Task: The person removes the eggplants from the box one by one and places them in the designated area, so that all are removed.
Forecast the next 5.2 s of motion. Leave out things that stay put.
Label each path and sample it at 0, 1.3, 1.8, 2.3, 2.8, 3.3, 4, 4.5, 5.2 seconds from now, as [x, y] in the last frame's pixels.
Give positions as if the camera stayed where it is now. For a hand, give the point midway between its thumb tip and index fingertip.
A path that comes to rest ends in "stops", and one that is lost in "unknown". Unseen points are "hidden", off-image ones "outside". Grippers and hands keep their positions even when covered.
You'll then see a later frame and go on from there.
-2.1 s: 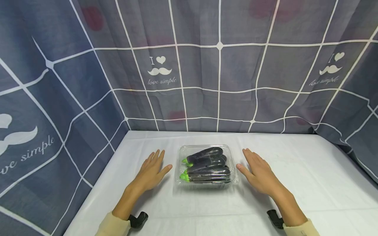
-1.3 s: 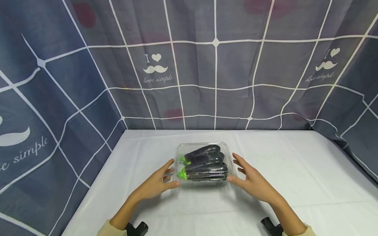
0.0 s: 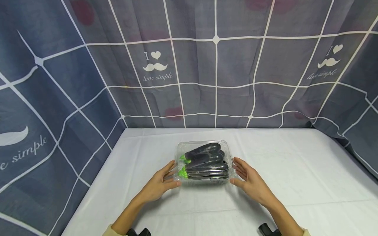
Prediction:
clear plastic clamshell box lid: [204, 160] [204, 159] [203, 126] [199, 129] stops
right hand: [231, 169] [235, 168] [231, 168] [231, 168] [230, 168] [233, 158] [226, 144] [214, 139] [200, 141]

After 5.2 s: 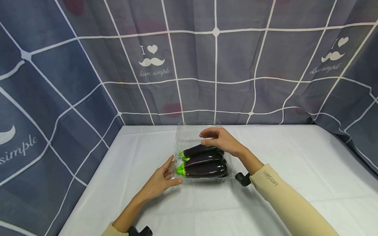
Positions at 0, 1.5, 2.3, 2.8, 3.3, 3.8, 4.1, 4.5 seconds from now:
dark purple eggplant with green stem: [200, 149] [198, 147] [198, 147] [198, 147] [198, 142] [202, 135] [206, 134] [212, 134]
right hand: [199, 139] [197, 147] [199, 149] [199, 149] [198, 144] [201, 136] [203, 134] [208, 134]

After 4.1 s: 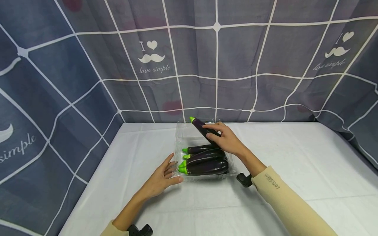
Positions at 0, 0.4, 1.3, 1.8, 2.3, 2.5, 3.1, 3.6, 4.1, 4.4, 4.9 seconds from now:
dark purple eggplant with green stem: [206, 132] [213, 132] [229, 134] [237, 139] [244, 144] [246, 147] [249, 153] stops
right hand: [204, 131] [209, 131] [225, 132] [233, 136] [241, 142] [242, 145] [246, 149] stops

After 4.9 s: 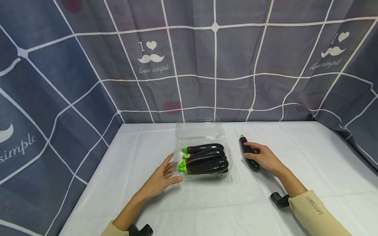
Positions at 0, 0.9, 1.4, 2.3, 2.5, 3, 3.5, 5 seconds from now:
right hand: [244, 149] [245, 146] [246, 147] [249, 143] [246, 143] [238, 145] [229, 149] [207, 153]

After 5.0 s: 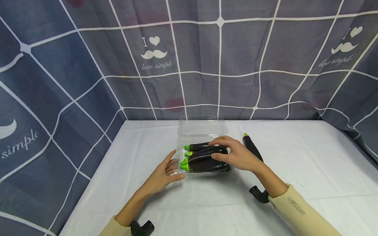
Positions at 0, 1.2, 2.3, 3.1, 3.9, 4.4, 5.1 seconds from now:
dark purple eggplant with green stem: [207, 153] [204, 154] [204, 151] [209, 138] [216, 133] [219, 133] [233, 135]
right hand: [209, 152] [201, 155] [203, 151] [208, 141] [213, 137] [215, 136] [229, 134]

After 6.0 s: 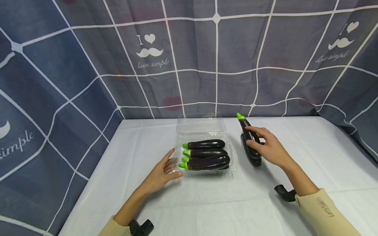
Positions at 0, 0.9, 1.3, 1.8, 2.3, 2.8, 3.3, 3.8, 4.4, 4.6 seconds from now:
dark purple eggplant with green stem: [250, 136] [266, 142] [264, 147] [263, 148] [262, 149] [262, 149] [262, 149] [264, 152] stops
right hand: [246, 134] [262, 139] [261, 144] [260, 144] [261, 143] [259, 144] [259, 145] [262, 144] [252, 139] [244, 141]

